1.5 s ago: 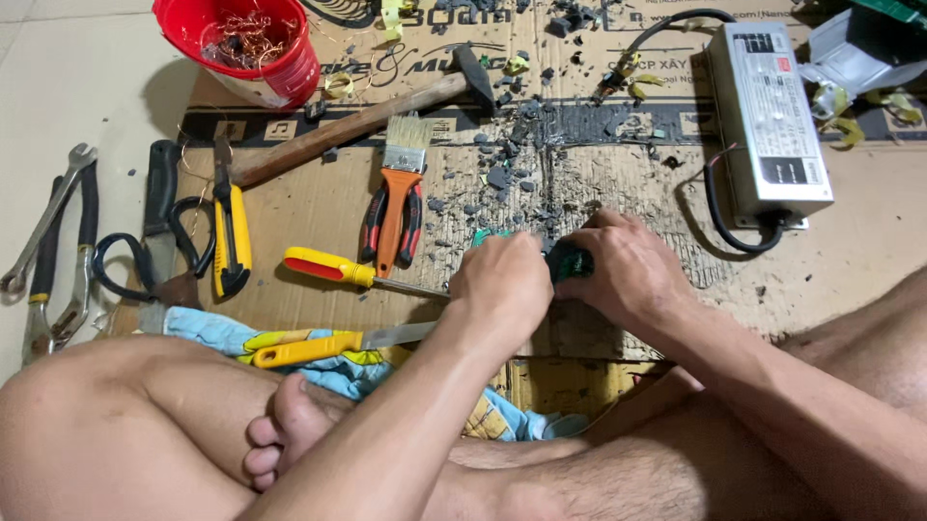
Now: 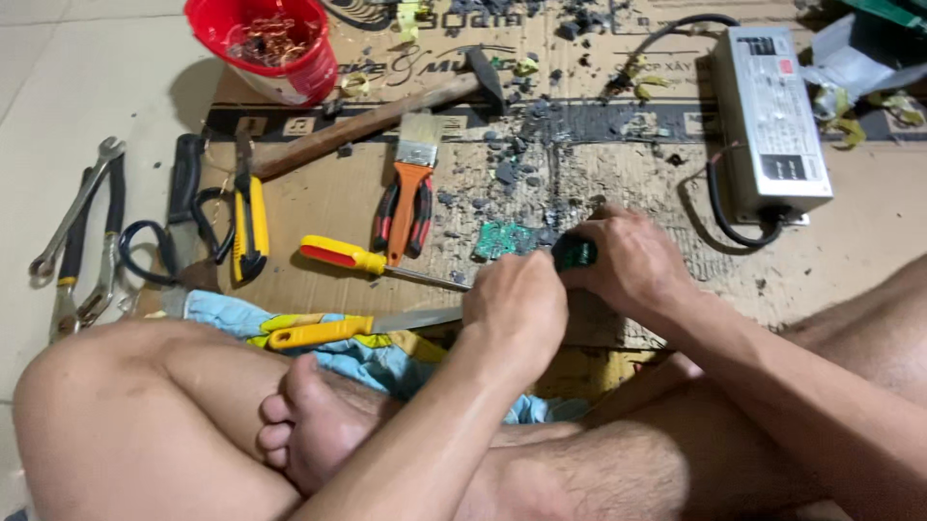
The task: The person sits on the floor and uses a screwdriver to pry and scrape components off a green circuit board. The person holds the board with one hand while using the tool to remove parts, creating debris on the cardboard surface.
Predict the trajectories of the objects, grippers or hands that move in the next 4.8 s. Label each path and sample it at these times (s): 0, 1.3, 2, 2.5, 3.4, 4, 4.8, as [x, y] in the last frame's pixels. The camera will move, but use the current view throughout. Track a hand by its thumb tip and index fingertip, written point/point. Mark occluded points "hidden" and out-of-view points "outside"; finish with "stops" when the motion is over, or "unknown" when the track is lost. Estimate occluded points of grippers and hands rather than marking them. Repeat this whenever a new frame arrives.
green circuit board: [539, 243] [532, 250] [529, 253] [530, 249] [534, 253] [559, 248] [532, 247]
left hand: [535, 282]/[545, 281] [548, 282]/[549, 264] [537, 294]/[537, 263] [546, 267]/[567, 265] [527, 286]/[538, 278] [544, 280]/[549, 268] [527, 282]/[531, 255]

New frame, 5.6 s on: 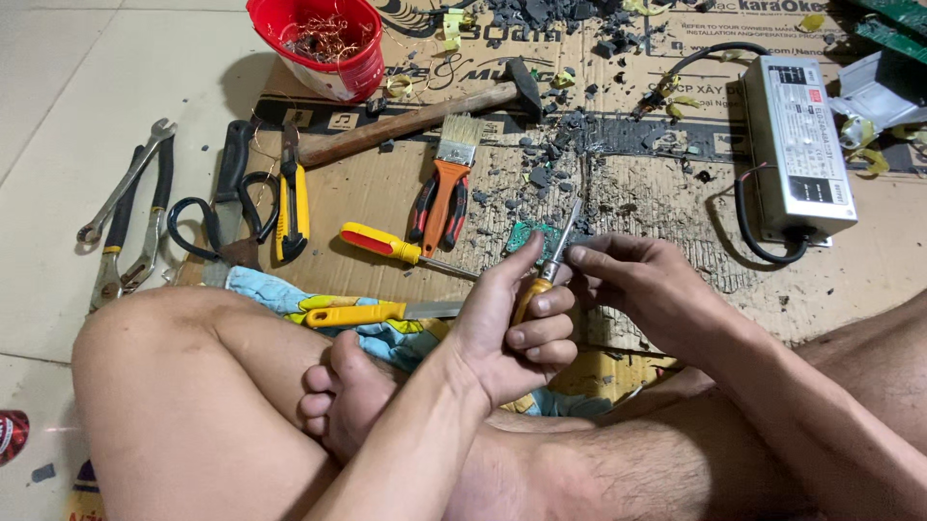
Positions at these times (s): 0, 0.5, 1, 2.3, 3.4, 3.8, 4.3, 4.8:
left hand: [542, 232]/[556, 279] [524, 229]/[587, 252] [527, 229]/[586, 252] [549, 237]/[574, 264] [527, 228]/[577, 242] [531, 229]/[583, 252] [523, 223]/[577, 241] [526, 227]/[578, 242]
right hand: [570, 253]/[560, 255] [579, 241]/[564, 245] [586, 243]/[569, 243] [569, 247]/[562, 248] [573, 247]/[560, 230] [579, 233]/[567, 240] [578, 249]/[566, 235] [577, 248]/[570, 231]

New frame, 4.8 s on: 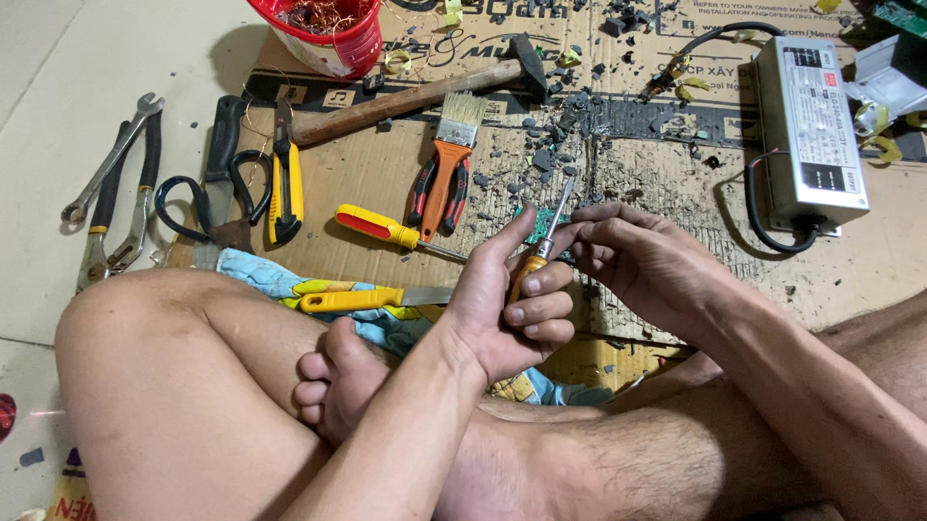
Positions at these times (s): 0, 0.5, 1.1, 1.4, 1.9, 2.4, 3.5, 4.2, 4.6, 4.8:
green circuit board: [545, 223] [545, 223] [545, 223] [545, 223] [572, 234] [570, 228] [565, 240] [566, 235] stops
left hand: [532, 208]/[586, 226] [535, 210]/[587, 229] [531, 206]/[585, 225] [544, 213]/[597, 241] [533, 299]/[543, 268] [558, 266]/[556, 249] [514, 301]/[524, 279] [513, 313]/[531, 292] [510, 297]/[534, 284] [523, 317]/[541, 289]
right hand: [583, 232]/[577, 215] [584, 217]/[571, 216] [587, 221]/[564, 213] [597, 216]/[580, 226] [580, 256]/[601, 215] [576, 263]/[599, 223] [587, 251]/[606, 175] [562, 263]/[594, 191] stops

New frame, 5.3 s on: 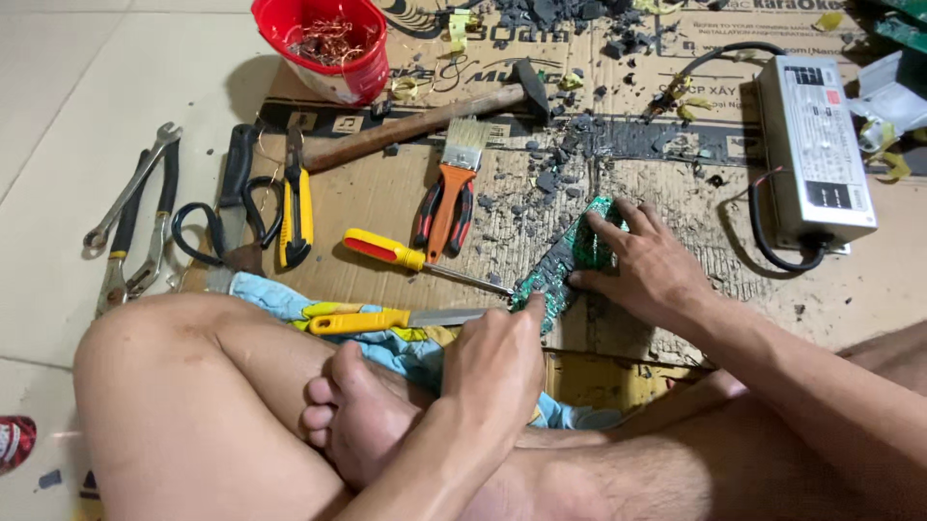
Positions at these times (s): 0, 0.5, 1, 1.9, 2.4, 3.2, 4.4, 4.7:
amber-handled flat screwdriver: hidden hidden hidden hidden hidden hidden [490, 293] [462, 303]
yellow-handled knife: [406, 318] [406, 318] [406, 318] [406, 318] [406, 318] [406, 318] [406, 318] [449, 325]
left hand: [508, 343]/[534, 292] [533, 336]/[542, 293] [545, 336]/[548, 310] [529, 316]/[529, 319] [515, 354]/[537, 307] [520, 354]/[544, 310] [468, 318]/[482, 309] [439, 295]/[441, 297]
right hand: [571, 278]/[587, 206] [570, 291]/[585, 215] [570, 283]/[586, 215] [567, 282]/[589, 216] [569, 284]/[589, 215] [570, 277]/[586, 210] [573, 302]/[546, 219] [588, 292]/[612, 234]

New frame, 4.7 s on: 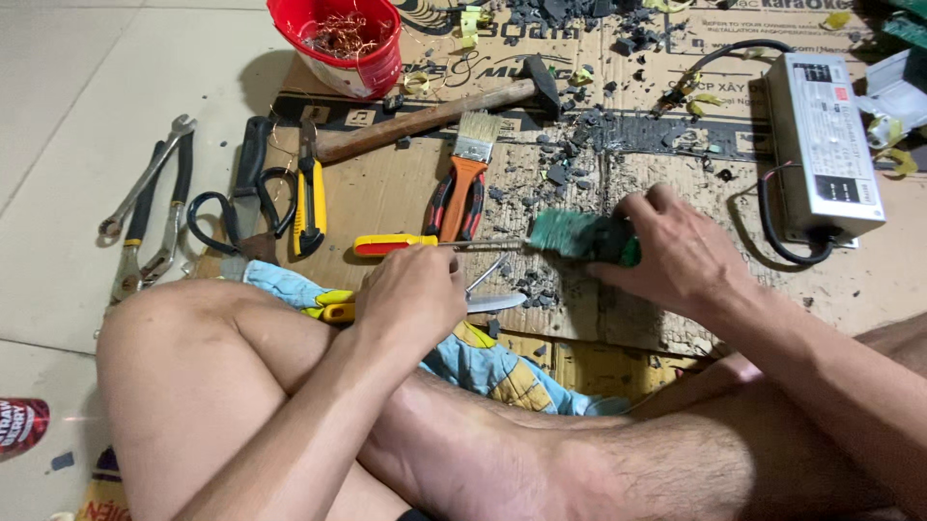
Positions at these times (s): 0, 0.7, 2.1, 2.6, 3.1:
green circuit board: [582, 237] [592, 269] [601, 279] stops
amber-handled flat screwdriver: [475, 282] [454, 212] [551, 234] [545, 235] [537, 301]
yellow-handled knife: [461, 305] [442, 241] [451, 296] [444, 291] [436, 242]
yellow and red screwdriver: [427, 242] [463, 251] stops
left hand: [452, 274]/[453, 278] [465, 236]/[444, 236] [530, 285]/[530, 284] [533, 283]/[529, 280] [539, 256]/[522, 258]
right hand: [598, 276]/[622, 219] [591, 311]/[634, 267] [592, 313]/[635, 272] [588, 313]/[636, 273] [599, 312]/[642, 269]

